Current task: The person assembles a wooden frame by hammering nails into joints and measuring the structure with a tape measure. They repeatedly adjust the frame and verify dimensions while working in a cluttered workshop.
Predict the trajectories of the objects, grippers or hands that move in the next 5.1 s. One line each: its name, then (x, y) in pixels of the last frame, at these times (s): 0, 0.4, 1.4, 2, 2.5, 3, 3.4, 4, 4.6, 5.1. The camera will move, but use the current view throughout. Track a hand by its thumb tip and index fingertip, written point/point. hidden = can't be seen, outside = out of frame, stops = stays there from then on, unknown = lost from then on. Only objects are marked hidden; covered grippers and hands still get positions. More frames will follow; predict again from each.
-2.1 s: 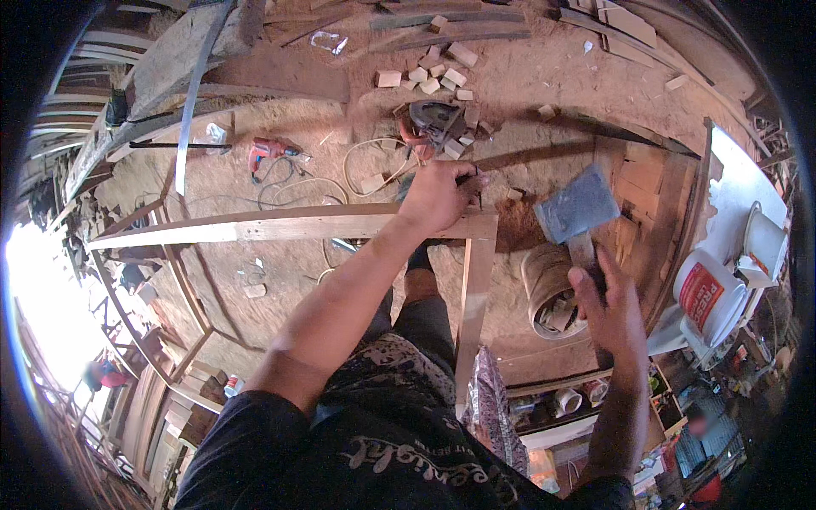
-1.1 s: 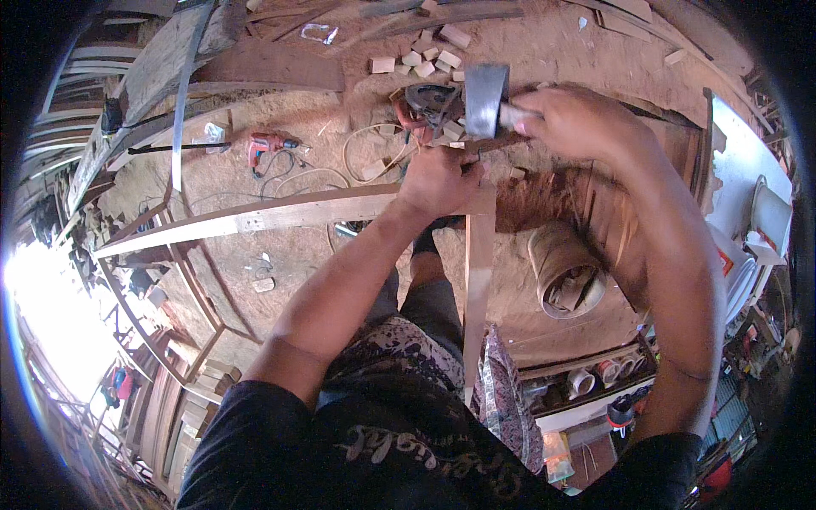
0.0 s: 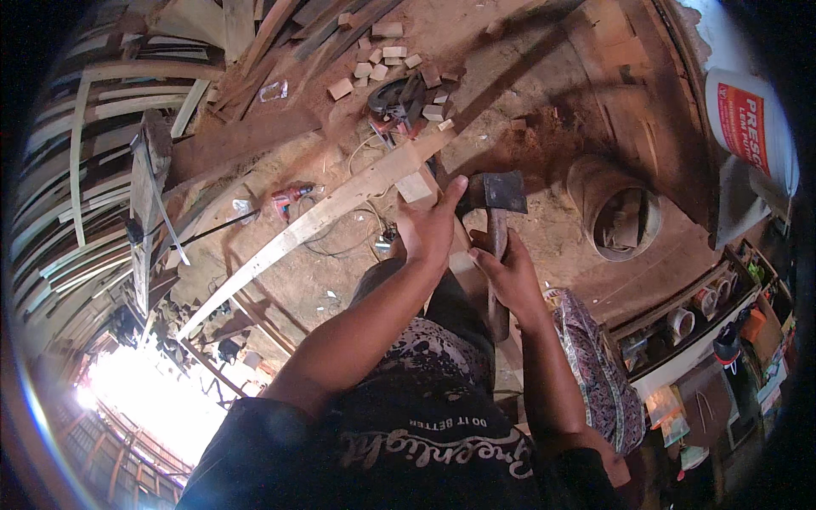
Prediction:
hatchet with wooden handle: (497, 227) (511, 225) (443, 147) (363, 38) (334, 27) (377, 50) outside (414, 119) (352, 43) (346, 26)
large rectangular wooden frame: (306, 227) (305, 223) (299, 237) (302, 244) (311, 241) (315, 244) (323, 247) (330, 253) stops
left hand: (456, 186)/(427, 181) (445, 192)/(448, 201) (452, 183)/(441, 170) (468, 186)/(430, 171) (475, 190)/(442, 174) (469, 185)/(438, 166) (474, 187)/(440, 170) (477, 194)/(462, 183) (489, 196)/(474, 190) (486, 198)/(479, 190)
right hand: (477, 251)/(485, 234) (494, 254)/(501, 234) (435, 181)/(437, 161) (364, 64)/(402, 40) (324, 48)/(365, 35) (350, 2)/(381, 1) outside (402, 96)/(437, 77) (338, 45)/(386, 26) (334, 46)/(389, 21)

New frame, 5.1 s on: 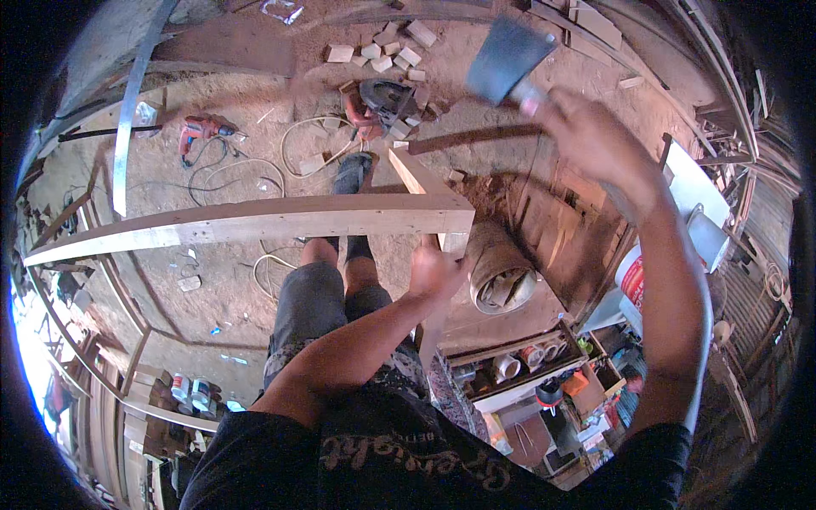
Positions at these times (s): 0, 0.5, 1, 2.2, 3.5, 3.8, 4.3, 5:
hatchet with wooden handle: (527, 94) (553, 217) (447, 353) (362, 374) (264, 372) (209, 359) (130, 342) hidden
large rectangular wooden frame: (242, 219) (209, 213) (195, 231) (200, 112) stops
left hand: (466, 261)/(460, 249) (462, 248)/(433, 218) (429, 291)/(433, 243) (232, 248)/(228, 236) unknown
right hand: (520, 112)/(544, 120) (524, 219)/(530, 224) (429, 348)/(430, 347) (346, 368)/(354, 362) (257, 361)/(263, 362) (208, 348)/(221, 349) (150, 337)/(157, 329) unknown

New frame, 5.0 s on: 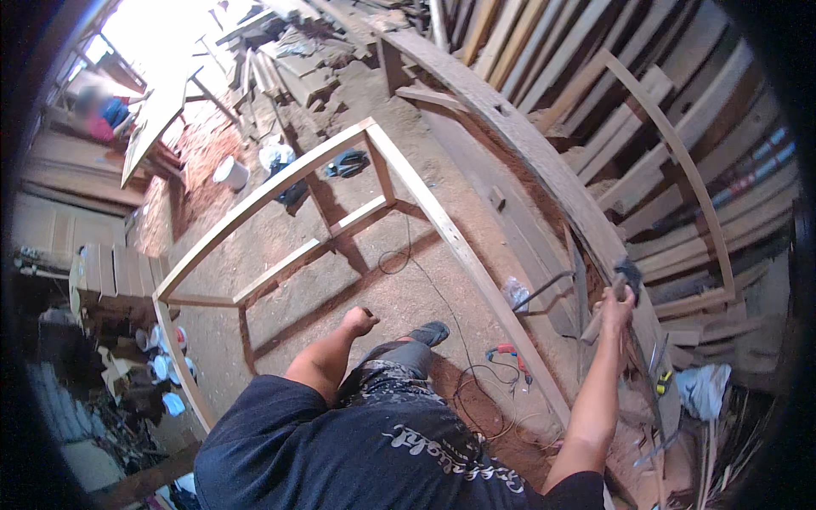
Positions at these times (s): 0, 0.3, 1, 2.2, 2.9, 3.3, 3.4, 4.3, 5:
hatchet with wooden handle: (620, 288) (608, 274) (608, 275) (608, 275) (608, 275) (608, 275) (608, 275) (609, 274) (626, 319)
large rectangular wooden frame: (487, 283) (487, 283) (487, 283) (454, 222) (450, 240) (452, 247) (450, 247) (469, 273) (444, 262)
left hand: (380, 320)/(372, 319) (382, 306)/(376, 307) (389, 309)/(381, 306) (358, 145)/(365, 121) (357, 145)/(374, 135) (360, 141)/(367, 125) (356, 141)/(354, 128) (353, 183)/(357, 191) (388, 163)/(383, 169)
right hand: (606, 290)/(625, 287) (603, 272)/(615, 277) (445, 399)/(453, 400) (454, 256)/(453, 260) (443, 264)/(466, 256) (444, 266)/(468, 259) (444, 264)/(467, 258) (604, 294)/(603, 300) (611, 312)/(618, 329)

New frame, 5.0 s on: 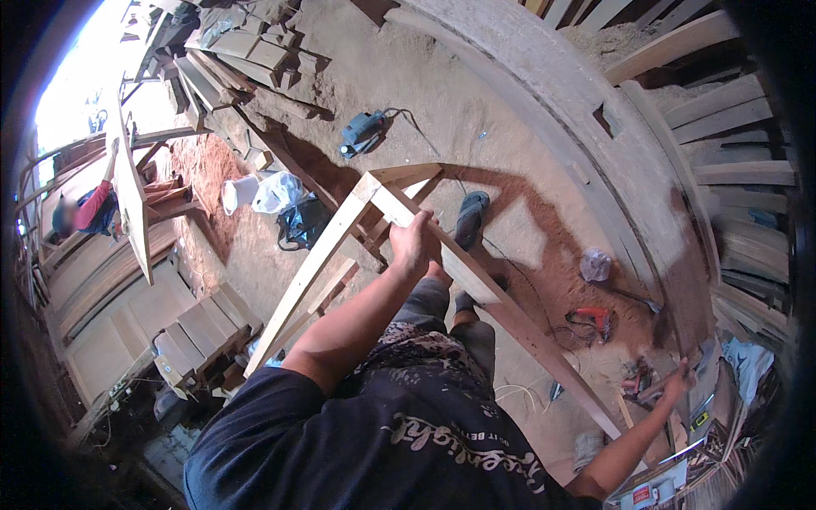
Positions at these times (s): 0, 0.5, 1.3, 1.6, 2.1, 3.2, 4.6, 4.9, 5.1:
hatchet with wooden handle: (691, 363) (695, 363) (434, 165) (422, 172) (414, 181) (675, 303) (680, 331) stops
large rectangular wooden frame: (523, 325) (519, 331) (523, 323) (522, 327) (526, 331) (589, 363) stops
left hand: (427, 213)/(423, 214) (425, 219)/(424, 220) (366, 219)/(347, 213) (369, 217)/(347, 219) (372, 210)/(347, 216) (442, 268)/(440, 248) (420, 328)/(411, 317) (382, 327)/(379, 323) (361, 317)/(360, 315)
right hand: (680, 357)/(682, 366) (696, 358)/(685, 360) (442, 179)/(444, 170) (433, 175)/(437, 166) (429, 177)/(430, 166) (659, 301)/(672, 283) (484, 381)/(489, 383) (478, 380)/(480, 380) (471, 377)/(472, 375)

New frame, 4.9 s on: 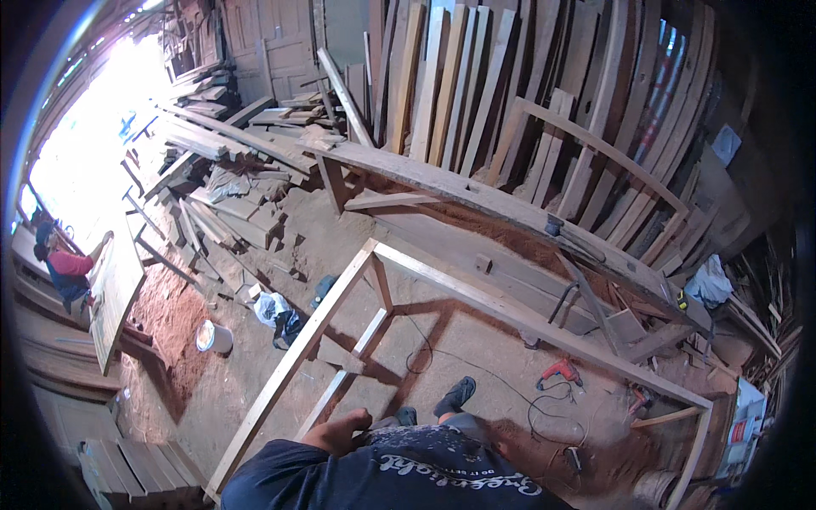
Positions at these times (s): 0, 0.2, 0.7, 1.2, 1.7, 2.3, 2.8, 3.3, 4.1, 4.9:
yellow and black tape measure: (681, 300) (681, 300) (681, 300) (681, 300) (681, 300) (681, 300) (681, 300) (674, 298) (657, 307) (496, 437)
black marker pen: hidden hidden hidden hidden hidden hidden (669, 284) (663, 269) hidden (522, 435)
left hand: (374, 420)/(369, 421) (351, 413)/(349, 413) (387, 415)/(378, 413) (369, 402)/(364, 403) (368, 411)/(362, 414) (374, 401)/(371, 405) (389, 389)/(386, 393) (434, 396)/(428, 401) (507, 375)/(497, 385) (504, 418)/(499, 427)
right hand: (488, 429)/(490, 434) (480, 432)/(480, 436) (474, 456)/(470, 454) (473, 458)/(470, 456) (469, 447)/(473, 450) (546, 411)/(546, 416) (657, 319)/(656, 321) (665, 289)/(664, 289) (665, 306)/(664, 310) (504, 428)/(505, 418)

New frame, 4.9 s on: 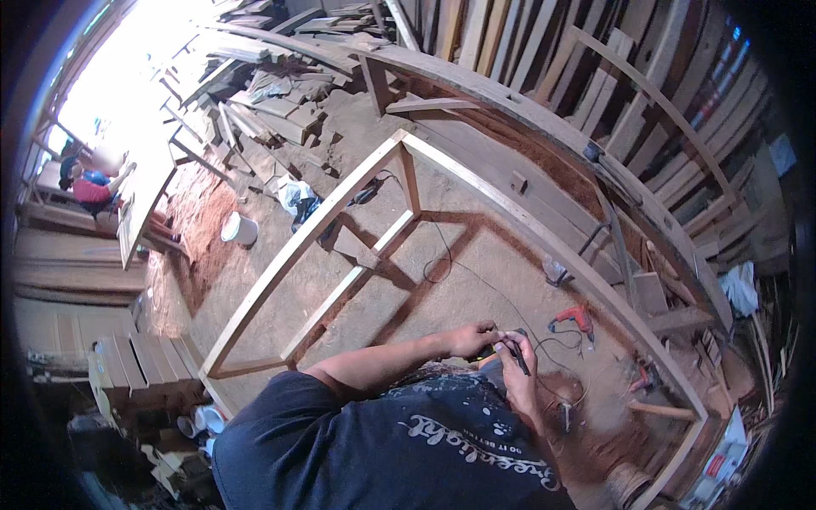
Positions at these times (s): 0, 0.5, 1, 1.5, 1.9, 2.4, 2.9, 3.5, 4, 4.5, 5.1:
yellow and black tape measure: (490, 353) (427, 346) (437, 328) (472, 353) (470, 341) (508, 320) (516, 312) (496, 285) (497, 269) (501, 260) (494, 245)
black marker pen: (516, 356) (584, 396) (596, 467) (558, 415) (591, 437) (644, 431) (644, 414) (645, 400) (624, 383) (616, 353) (613, 364)
left hand: (503, 335)/(497, 345) (435, 345)/(431, 342) (432, 321)/(428, 317) (480, 358)/(472, 352) (464, 340)/(458, 336) (481, 308)/(474, 303) (516, 313)/(508, 306) (466, 273)/(460, 266) (476, 267)/(466, 261) (504, 262)/(497, 258) (497, 256)/(493, 255)
right hand: (501, 345)/(505, 335) (571, 374)/(577, 374) (600, 439)/(597, 435) (558, 394)/(552, 392) (595, 416)/(589, 412) (645, 413)/(644, 412) (642, 398)/(642, 396) (639, 380)/(641, 380) (623, 363)/(618, 356) (614, 333)/(610, 332) (609, 347)/(607, 345)

